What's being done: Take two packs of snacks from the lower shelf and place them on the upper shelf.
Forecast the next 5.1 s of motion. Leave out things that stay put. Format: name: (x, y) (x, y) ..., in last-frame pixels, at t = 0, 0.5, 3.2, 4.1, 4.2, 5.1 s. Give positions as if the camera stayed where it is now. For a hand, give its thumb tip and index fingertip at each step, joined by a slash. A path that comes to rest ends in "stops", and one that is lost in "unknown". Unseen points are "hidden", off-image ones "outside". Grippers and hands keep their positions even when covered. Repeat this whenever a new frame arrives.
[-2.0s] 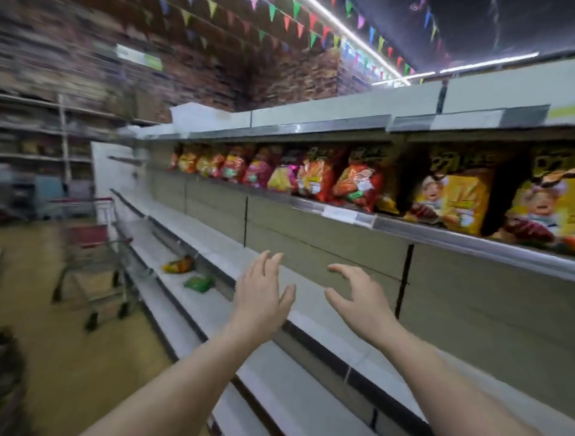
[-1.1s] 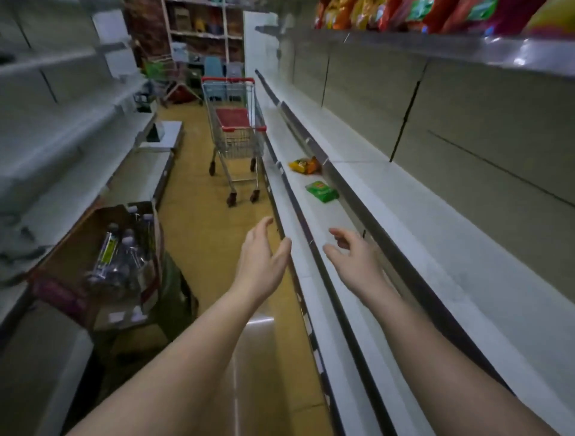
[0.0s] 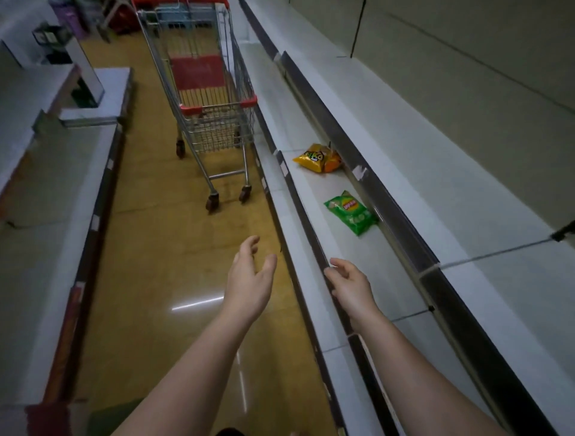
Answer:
green Lay's chip bag: (351, 213) (351, 213) (300, 197) (298, 202) (297, 202) (252, 136)
orange potato snack bag: (332, 160) (332, 160) (344, 185) (334, 198) (333, 198) (280, 139)
left hand: (273, 247)/(256, 226) (278, 169)/(276, 162) (287, 174)/(275, 167) (286, 181)/(276, 176) (286, 180)/(276, 177) (233, 90)/(236, 99)
right hand: (327, 267)/(329, 256) (309, 210)/(314, 210) (349, 162)/(356, 171) (324, 186)/(324, 195) (321, 182)/(325, 194) (257, 118)/(269, 123)

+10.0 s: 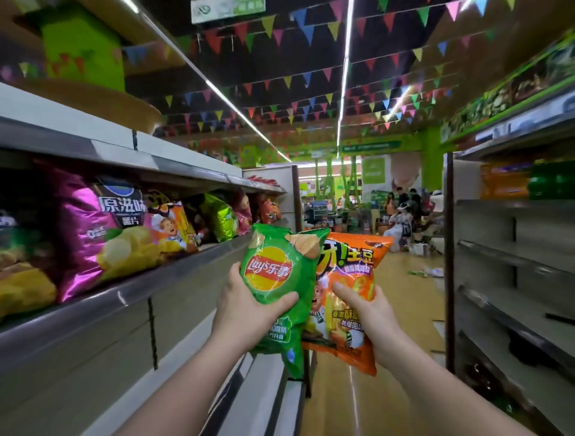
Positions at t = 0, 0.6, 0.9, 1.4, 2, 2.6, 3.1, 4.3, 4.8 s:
green Lay's chip bag: (281, 289) (273, 238) (244, 222) (207, 225) (194, 224) (188, 224) (197, 222) stops
orange potato snack bag: (346, 297) (307, 242) (277, 224) (258, 216) (268, 215) (263, 224) (262, 225) (271, 212) (259, 212)
left hand: (299, 294)/(247, 257) (296, 239)/(250, 223) (261, 222)/(221, 200) (225, 215)/(193, 199) (212, 206)/(187, 198) (207, 212)/(184, 207) (219, 212)/(199, 200) (261, 207)/(253, 202) (248, 214)/(240, 201)
right hand: (329, 286)/(343, 282) (302, 233)/(305, 232) (272, 219)/(272, 217) (260, 211)/(249, 210) (271, 213)/(252, 212) (264, 221)/(253, 219) (263, 222)/(251, 221) (266, 207)/(263, 208) (255, 208)/(249, 211)

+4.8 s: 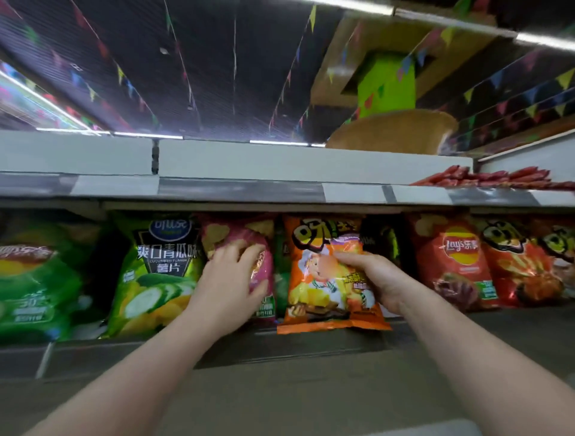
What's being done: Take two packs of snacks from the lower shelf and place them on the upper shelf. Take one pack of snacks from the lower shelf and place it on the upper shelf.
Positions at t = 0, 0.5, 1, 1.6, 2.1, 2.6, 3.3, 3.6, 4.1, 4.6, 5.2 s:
orange potato snack bag: (328, 272) (318, 269) (319, 269) (319, 268) (318, 268) (321, 265) (286, 275) hidden hidden hidden hidden
left hand: (267, 274)/(261, 237) (284, 286)/(266, 257) (292, 313)/(282, 267) (302, 310)/(310, 289) (298, 304)/(309, 287) (298, 306)/(299, 285) (64, 316)/(59, 264) outside unknown
right hand: (328, 259)/(327, 263) (319, 248)/(334, 248) (324, 256)/(334, 253) (328, 309)/(337, 250) (336, 313)/(341, 252) (356, 294)/(350, 243) (120, 317)/(128, 268) outside unknown

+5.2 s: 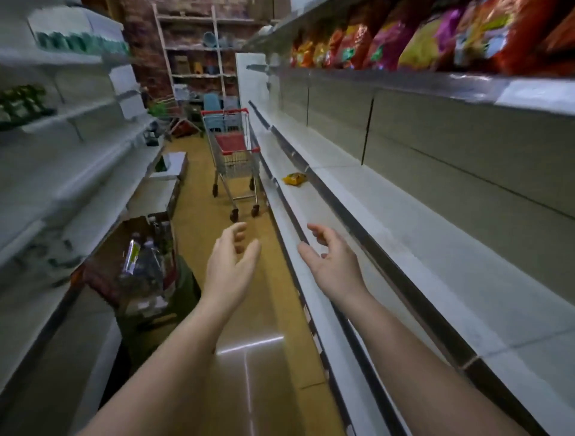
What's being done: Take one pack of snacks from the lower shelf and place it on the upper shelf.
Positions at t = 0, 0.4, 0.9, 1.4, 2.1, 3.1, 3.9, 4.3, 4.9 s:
yellow potato snack bag: (295, 179) (295, 179) (295, 179) (295, 179) (295, 179) (294, 178) (274, 158) (261, 139) (246, 96)
left hand: (259, 236)/(246, 216) (256, 200)/(248, 194) (245, 161)/(241, 159) (241, 141)/(240, 141) (260, 144)/(260, 145) (275, 164)/(277, 166) (270, 155)/(269, 158) (261, 137)/(257, 139) (242, 88)/(245, 84)
right hand: (298, 237)/(304, 216) (279, 199)/(284, 192) (258, 162)/(262, 160) (250, 145)/(254, 146) (268, 150)/(272, 152) (290, 178)/(300, 179) (271, 160)/(270, 159) (252, 139)/(251, 139) (245, 89)/(254, 84)

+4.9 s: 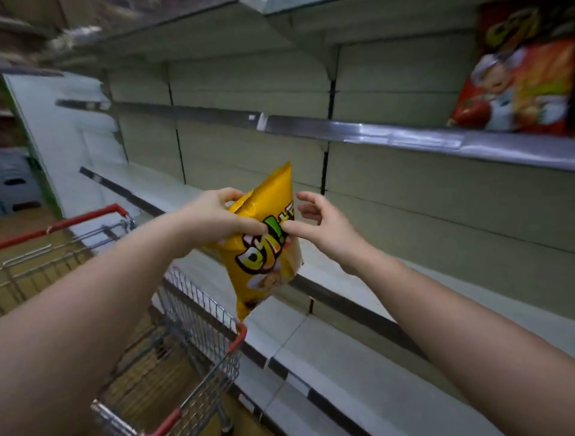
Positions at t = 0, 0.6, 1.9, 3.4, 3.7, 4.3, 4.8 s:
yellow potato snack bag: (263, 241) outside hidden hidden hidden hidden hidden
right hand: (279, 223)/(293, 192) outside unknown

